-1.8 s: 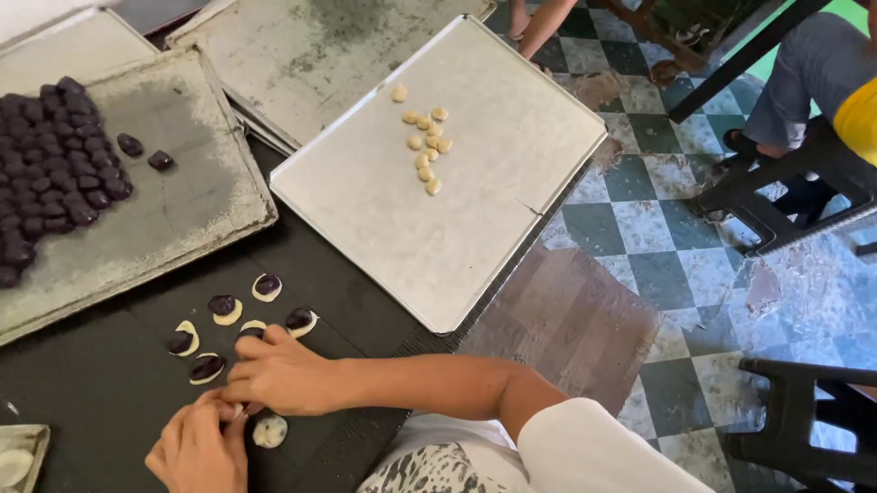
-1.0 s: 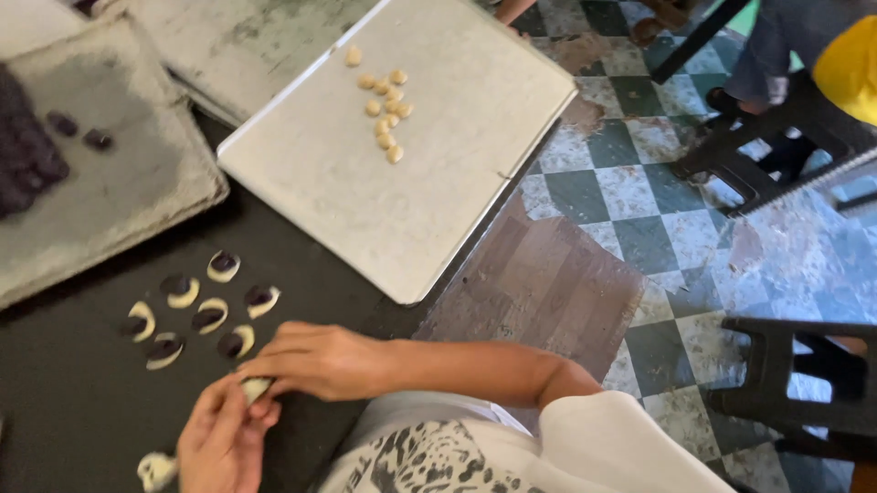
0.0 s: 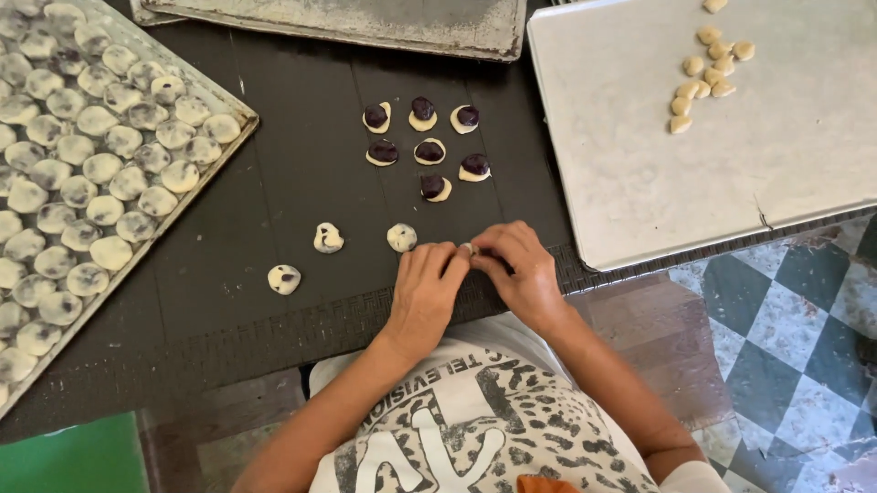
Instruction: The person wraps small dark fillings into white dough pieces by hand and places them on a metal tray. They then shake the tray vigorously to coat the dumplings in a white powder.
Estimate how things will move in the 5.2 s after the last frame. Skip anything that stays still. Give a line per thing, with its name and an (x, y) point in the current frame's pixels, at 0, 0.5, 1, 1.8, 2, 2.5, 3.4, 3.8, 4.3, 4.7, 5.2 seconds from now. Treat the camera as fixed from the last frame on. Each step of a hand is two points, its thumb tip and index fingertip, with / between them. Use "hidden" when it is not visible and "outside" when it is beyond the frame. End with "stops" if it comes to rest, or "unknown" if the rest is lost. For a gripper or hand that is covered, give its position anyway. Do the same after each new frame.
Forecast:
white dough dumpling with dark filling: (434, 188) (436, 191) (438, 194) (448, 192) (450, 194) (459, 209) stops
white dough dumpling with dark filling: (474, 167) (474, 167) (474, 167) (474, 167) (474, 167) (474, 167) (474, 167) (474, 167) (474, 180) (474, 184) (488, 189)
left hand: (466, 264)/(468, 250) (414, 194)/(411, 168) (442, 204)/(433, 175) (464, 200)/(458, 189) (447, 187)/(451, 172) (449, 207)/(446, 154) (420, 211)/(430, 175) (421, 164)/(426, 154) (476, 184)/(473, 165) (474, 197)/(464, 184) (494, 168)/(502, 184)
right hand: (468, 255)/(473, 245) (418, 228)/(417, 161) (440, 178)/(445, 181) (449, 201)/(450, 176) (458, 192)/(448, 169) (444, 222)/(454, 199) (432, 181)/(428, 158) (475, 113)/(470, 60) (478, 165)/(475, 163) (476, 188)/(477, 172) (530, 163)/(531, 155)

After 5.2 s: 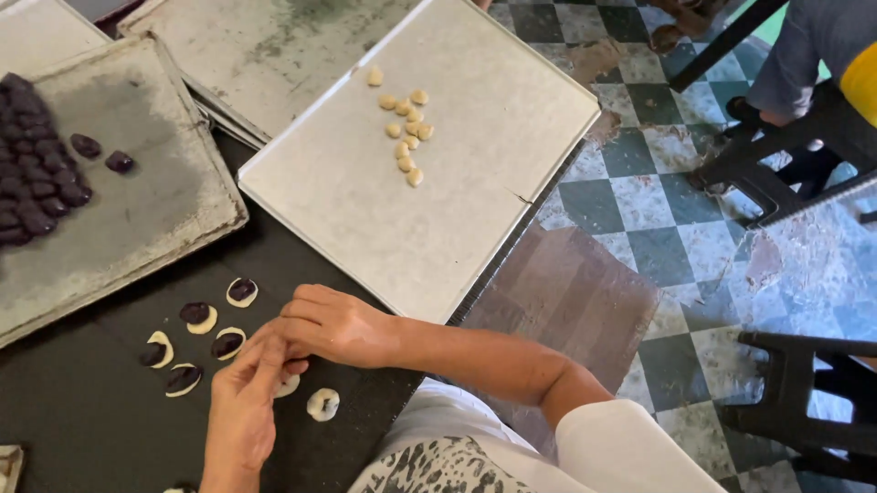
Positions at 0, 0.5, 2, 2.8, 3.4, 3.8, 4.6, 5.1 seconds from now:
white dough dumpling with dark filling: (291, 348) (306, 347) (281, 346) (263, 362) stops
white dough dumpling with dark filling: (227, 344) (227, 344) (227, 344) (239, 350) (212, 371) (213, 376) (229, 378) (238, 382)
left hand: (276, 339)/(300, 337) (298, 333)/(309, 334) (287, 346)/(286, 342) (235, 350)/(197, 332) (218, 362)/(224, 361) (204, 368)/(210, 353) (236, 389)/(209, 380) (193, 413)/(178, 380)
right hand: (278, 341)/(279, 329) (317, 345)/(305, 338) (299, 339)/(302, 332) (224, 344)/(232, 339) (219, 404)/(172, 372) (201, 388)/(166, 383) (240, 380)/(223, 372) (186, 384)/(190, 374)

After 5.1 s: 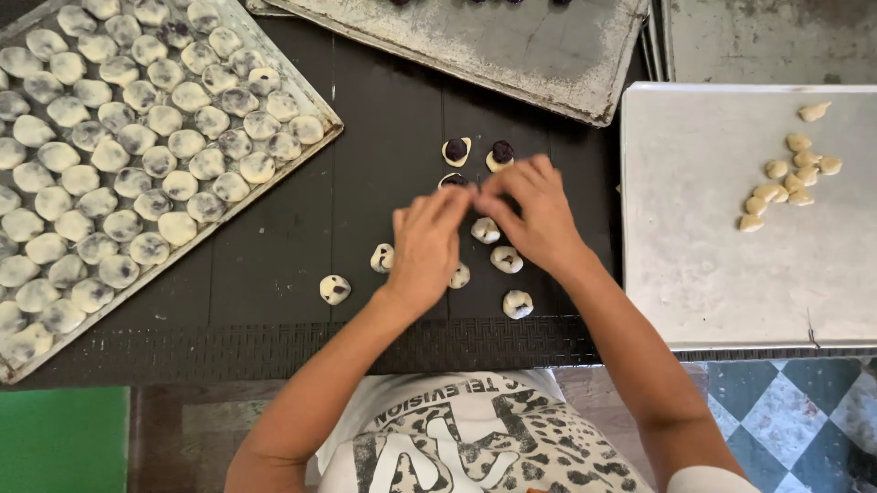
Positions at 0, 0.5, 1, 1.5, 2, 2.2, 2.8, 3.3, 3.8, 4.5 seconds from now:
white dough dumpling with dark filling: (454, 182) (457, 192) (452, 205) (448, 210) (444, 216) (441, 214) (429, 207) stops
left hand: (455, 223)/(474, 193) (459, 199)/(454, 191) (450, 211)/(442, 202) (460, 184)/(468, 187) (447, 198)/(451, 202) (430, 199)/(434, 176) (422, 211)/(425, 204) (367, 188)/(362, 150) (458, 154)/(454, 140) (454, 167)/(454, 160)
right hand: (477, 201)/(483, 197) (457, 181)/(460, 179) (452, 216)/(451, 194) (451, 212)/(456, 188) (444, 218)/(439, 212) (426, 214)/(439, 202) (428, 218)/(438, 201) (377, 179)/(370, 122) (464, 140)/(463, 130) (459, 170)/(464, 158)

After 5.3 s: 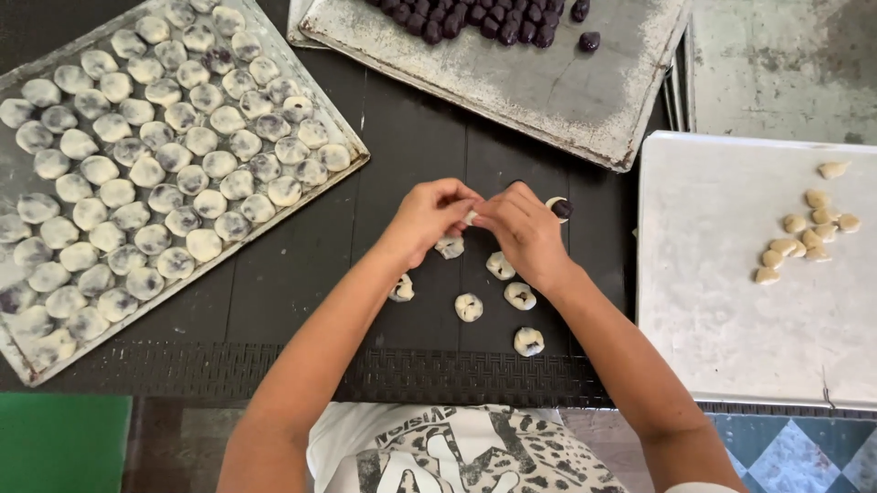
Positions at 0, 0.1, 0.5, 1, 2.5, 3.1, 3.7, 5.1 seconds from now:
white dough dumpling with dark filling: hidden hidden hidden hidden (524, 219) (551, 217) (542, 227) (529, 221)
left hand: (473, 202)/(478, 198) (463, 202)/(470, 165) (462, 216)/(451, 195) (441, 212)/(451, 199) (519, 225)/(508, 214) (541, 199)/(542, 194) (529, 225)/(545, 180) (524, 215)/(516, 212)
right hand: (472, 217)/(474, 207) (461, 220)/(471, 193) (470, 223)/(476, 201) (453, 183)/(462, 179) (515, 231)/(524, 214) (546, 209)/(545, 199) (521, 233)/(535, 224) (519, 221)/(529, 213)

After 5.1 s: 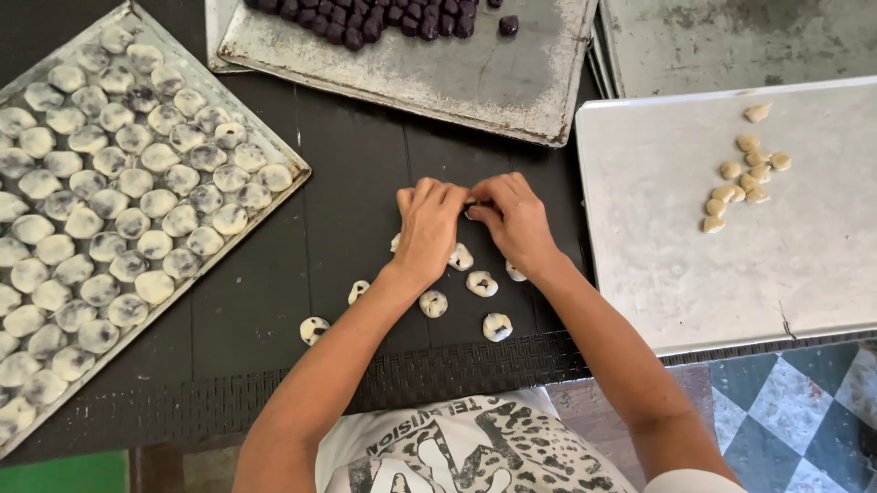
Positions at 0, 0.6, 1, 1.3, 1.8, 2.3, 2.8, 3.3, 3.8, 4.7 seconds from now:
white dough dumpling with dark filling: (500, 186) (500, 186) (503, 187) (506, 187) (510, 187) (501, 195) (512, 185) (534, 199) (532, 203) (530, 212)
left hand: (470, 203)/(462, 201) (463, 196)/(465, 173) (455, 196)/(458, 184) (449, 213)/(434, 209) (512, 200)/(509, 172) (505, 201)/(494, 189) (521, 194)/(517, 192) (531, 185)/(530, 184) (516, 221)/(541, 175) (465, 186)/(476, 177)
right hand: (467, 210)/(475, 200) (495, 207)/(496, 203) (473, 176)/(478, 167) (415, 172)/(411, 112) (528, 174)/(521, 167) (507, 202)/(506, 193) (508, 206)/(522, 177) (542, 204)/(546, 187) (525, 207)/(533, 207) (486, 171)/(492, 110)

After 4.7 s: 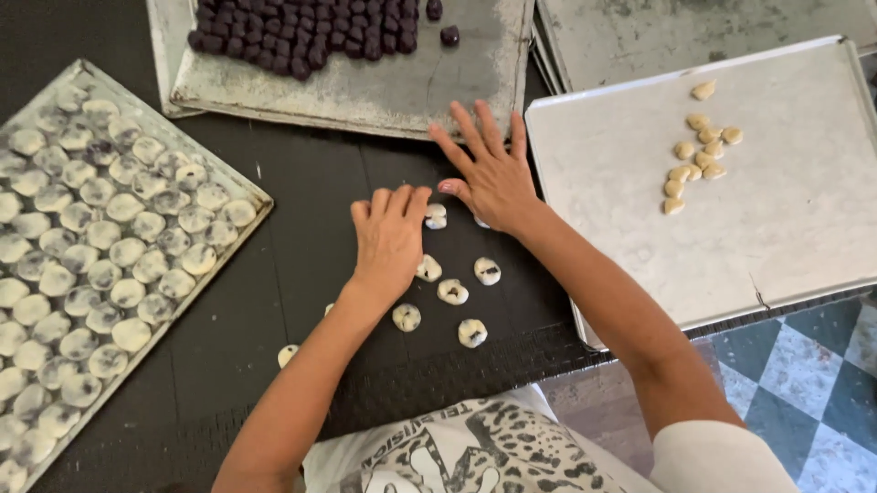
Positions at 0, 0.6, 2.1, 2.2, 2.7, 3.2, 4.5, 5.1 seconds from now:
white dough dumpling with dark filling: (434, 215) (438, 220) outside outside outside outside outside hidden
white dough dumpling with dark filling: (481, 220) (490, 218) outside outside outside outside outside hidden
left hand: (415, 204)/(424, 194) (439, 223)/(434, 213) outside outside outside outside outside outside
right hand: (435, 186)/(432, 127) (485, 208)/(489, 207) outside outside outside outside outside outside

